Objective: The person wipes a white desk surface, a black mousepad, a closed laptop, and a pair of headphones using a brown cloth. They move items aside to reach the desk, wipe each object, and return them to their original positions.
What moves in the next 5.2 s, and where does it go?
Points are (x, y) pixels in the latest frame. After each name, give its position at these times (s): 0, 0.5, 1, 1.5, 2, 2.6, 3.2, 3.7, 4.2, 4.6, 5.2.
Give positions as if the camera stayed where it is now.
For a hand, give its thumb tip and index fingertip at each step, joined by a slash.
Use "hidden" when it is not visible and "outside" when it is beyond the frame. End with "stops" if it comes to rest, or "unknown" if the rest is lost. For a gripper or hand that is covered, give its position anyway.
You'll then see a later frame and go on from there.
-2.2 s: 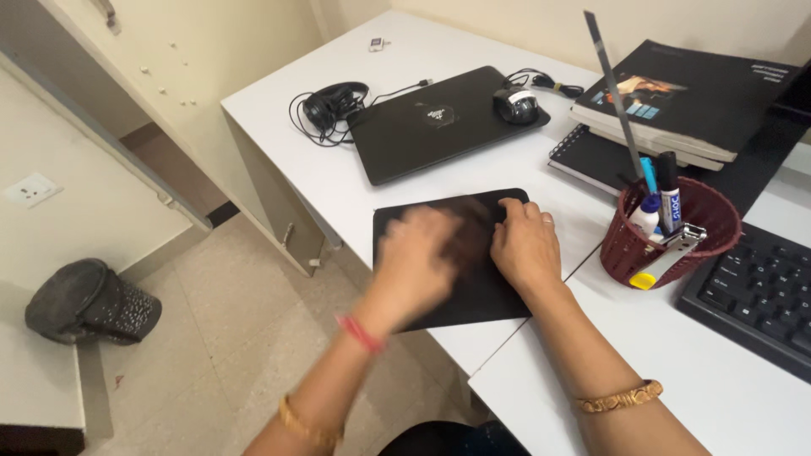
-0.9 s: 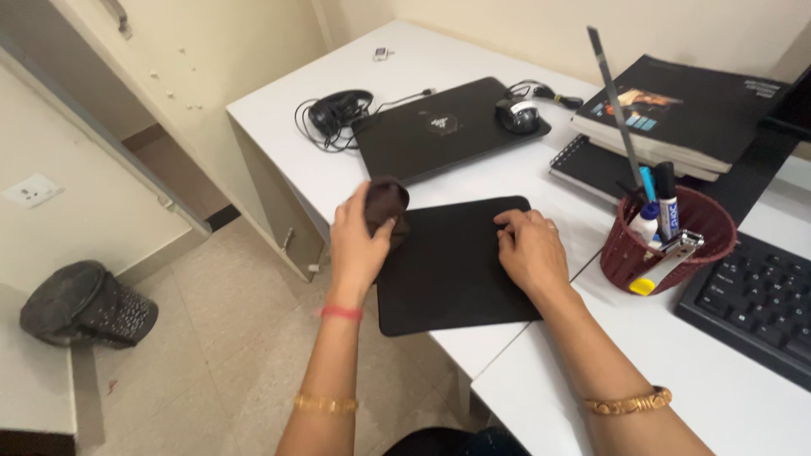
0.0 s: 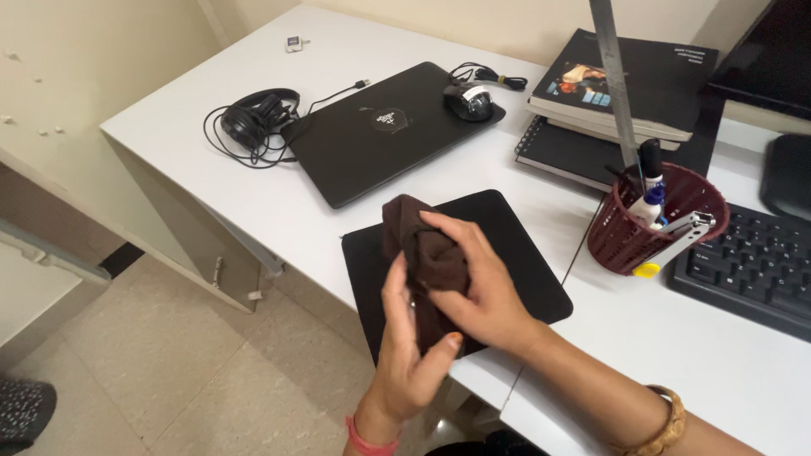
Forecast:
brown cloth: (424, 257) (400, 272) (439, 251) (479, 224) (504, 211) (504, 212) (501, 207) (380, 264) (486, 226) (454, 244) (388, 261)
left hand: (448, 339)/(409, 253) (395, 306)/(388, 268) (396, 290)/(385, 260) (382, 287)/(379, 247) (374, 287)/(372, 245) (360, 275)/(349, 235) (339, 263)/(343, 238) (341, 265)/(345, 242) (366, 267)/(359, 248) (366, 270)/(362, 251) (358, 270)/(357, 258)
right hand: (435, 290)/(427, 216) (435, 320)/(388, 265) (468, 294)/(433, 241) (492, 261)/(469, 203) (508, 231)/(496, 173) (513, 233)/(503, 169) (513, 226)/(500, 166) (414, 307)/(368, 256) (507, 263)/(474, 199) (490, 269)/(448, 214) (416, 307)/(374, 255)

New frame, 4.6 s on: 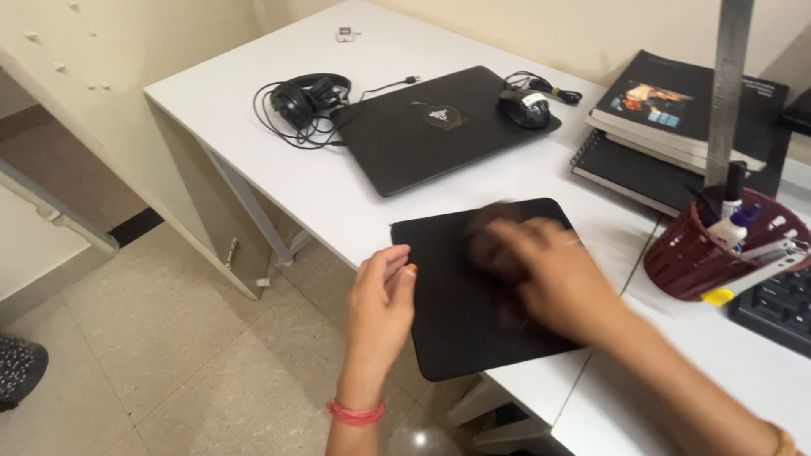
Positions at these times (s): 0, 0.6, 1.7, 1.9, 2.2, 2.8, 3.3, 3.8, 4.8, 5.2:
brown cloth: (501, 253) (432, 262) (545, 240) (549, 240) (557, 243) (554, 245) (526, 203) (546, 223) (565, 219) (557, 211)
black mousepad: (494, 285) (494, 285) (494, 285) (494, 285) (494, 285) (494, 285) (499, 262) (515, 266) stops
black wired mouse: (525, 109) (525, 109) (525, 109) (525, 109) (525, 109) (525, 109) (525, 109) (529, 109) (500, 203) (493, 209)
left hand: (408, 268)/(405, 248) (398, 267)/(396, 256) (409, 266)/(403, 247) (412, 268)/(404, 249) (412, 269)/(406, 250) (415, 269)/(409, 252) (431, 276)/(424, 254) (546, 116)/(533, 81) (525, 216)/(500, 167) (509, 224)/(483, 172)
right hand: (533, 284)/(498, 223) (454, 312)/(418, 254) (547, 267)/(557, 193) (539, 267)/(562, 185) (550, 263)/(563, 182) (565, 267)/(559, 192) (553, 246)/(536, 171) (538, 228)/(566, 176) (558, 216)/(594, 181) (541, 225)/(580, 170)

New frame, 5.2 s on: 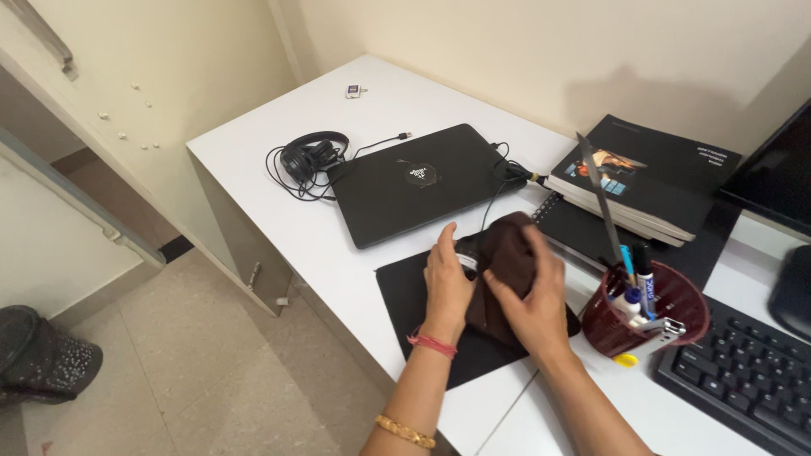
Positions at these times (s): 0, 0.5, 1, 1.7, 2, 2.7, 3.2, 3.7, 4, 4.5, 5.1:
brown cloth: (504, 269) (474, 236) (482, 245) (477, 259) (488, 258) (483, 261) (481, 256) (481, 257) (483, 258) (476, 261) (481, 267)
black wired mouse: (469, 256) (467, 261) (463, 262) (463, 262) (463, 262) hidden hidden (463, 269) (462, 271) (469, 266) (478, 260)
right hand: (491, 280)/(524, 234) (475, 245)/(479, 224) (480, 259)/(483, 222) (481, 269)/(480, 239) (487, 262)/(488, 235) (483, 269)/(486, 241) (482, 271)/(487, 244) (482, 270)/(487, 238) (481, 272)/(488, 240) (475, 283)/(476, 253) (481, 284)/(481, 252)

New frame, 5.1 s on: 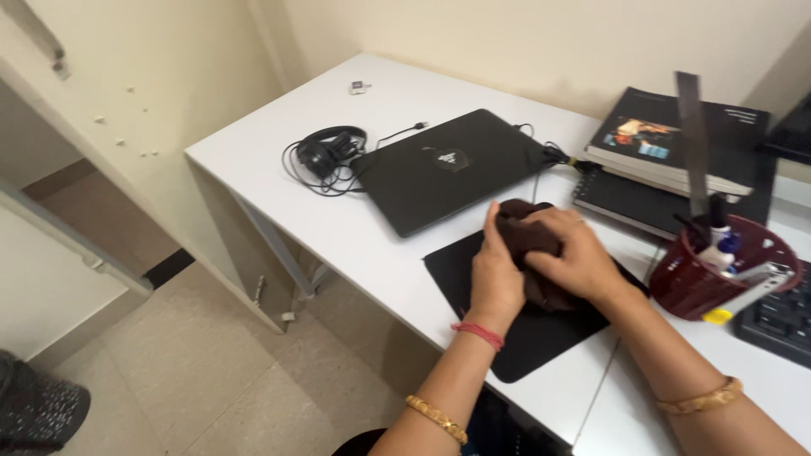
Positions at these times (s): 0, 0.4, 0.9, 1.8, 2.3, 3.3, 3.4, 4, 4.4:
brown cloth: (531, 241) (555, 233) (410, 204) (408, 143) (435, 188) (382, 165) (391, 183) (431, 199) (411, 183)
left hand: (524, 255)/(487, 201) (483, 256)/(463, 222) (417, 267)/(395, 229) (418, 270)/(396, 230) (413, 265)/(398, 229) (415, 262)/(400, 227) (414, 261)/(401, 228) (414, 288)/(402, 251) (417, 287)/(405, 248)
right hand: (534, 258)/(529, 225) (556, 233)/(563, 200) (421, 214)/(400, 183) (404, 157)/(411, 130) (443, 205)/(440, 167) (386, 178)/(391, 146) (396, 195)/(393, 158) (438, 225)/(439, 180) (421, 192)/(417, 157)

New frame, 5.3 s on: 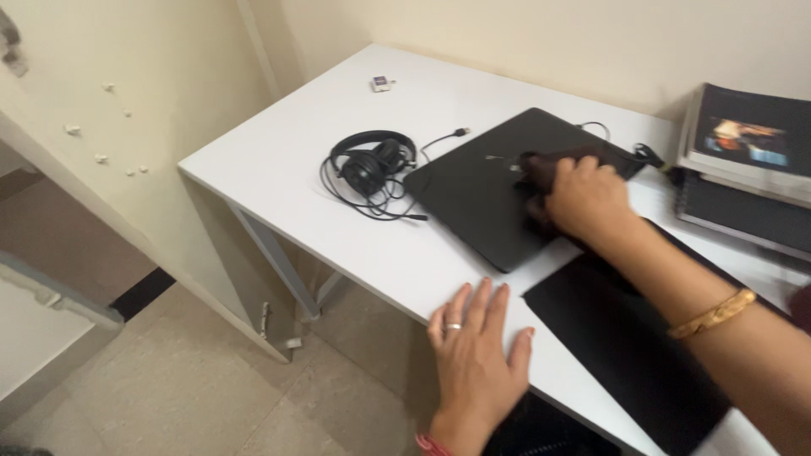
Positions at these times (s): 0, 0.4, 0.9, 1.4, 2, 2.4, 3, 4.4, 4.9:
brown cloth: (545, 184) (526, 269) (684, 283) (651, 299) (645, 303) outside outside outside (719, 350)
black wired headphones: (371, 161) (371, 161) (371, 161) (377, 163) (388, 112) (645, 304) (685, 261) (731, 288) (708, 310)
left hand: (526, 333)/(501, 290) (526, 348)/(505, 302) (508, 315)/(495, 288) (410, 176)/(355, 143) (384, 158)/(357, 146) (618, 256)/(608, 242) (654, 246)/(629, 217) (709, 289)/(684, 289) (712, 337)/(708, 284)
right hand: (539, 205)/(573, 177) (540, 300)/(533, 247) (687, 275)/(694, 240) (656, 306)/(666, 249) (657, 308)/(667, 254) outside/(750, 224) outside/(776, 241) outside (731, 391)/(761, 313)

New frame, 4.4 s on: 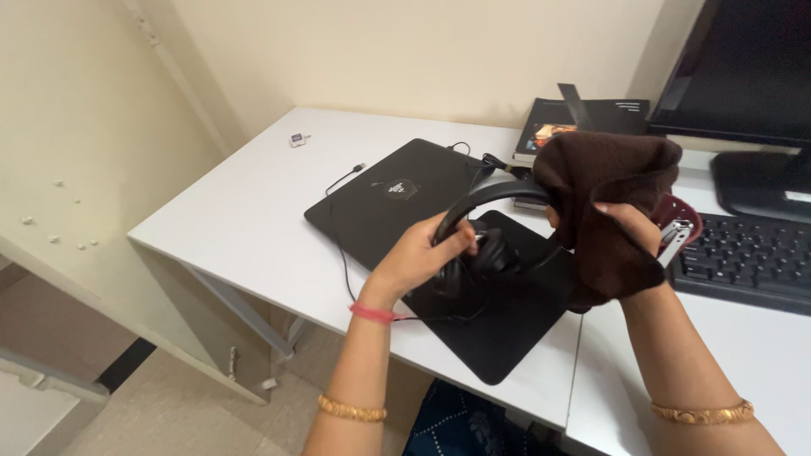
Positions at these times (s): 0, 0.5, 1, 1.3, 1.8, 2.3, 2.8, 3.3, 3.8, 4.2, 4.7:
brown cloth: (606, 209) (456, 271) (504, 237) (559, 220) (480, 221) (530, 207) (485, 226) (550, 251) (540, 238) (489, 225) (515, 255)
black wired headphones: (492, 234) (486, 253) (480, 270) (504, 263) (501, 263) (498, 263) (498, 260) (498, 257) (496, 264) (458, 264) (454, 258)
left hand: (470, 237)/(469, 242) (484, 270)/(481, 235) (493, 278)/(489, 274) (509, 278)/(496, 277) (504, 289)/(505, 283) (509, 290)/(517, 280) (516, 299)/(515, 287) (494, 273)/(476, 245) (491, 273)/(485, 246) (418, 259)/(419, 240) (414, 252)/(418, 234)
right hand: (603, 209)/(574, 181) (479, 300)/(463, 241) (500, 234)/(507, 206) (554, 195)/(565, 182) (481, 284)/(478, 240) (527, 226)/(532, 194) (488, 287)/(477, 244) (547, 213)/(545, 199) (535, 222)/(538, 187) (490, 267)/(480, 227) (517, 273)/(506, 256)

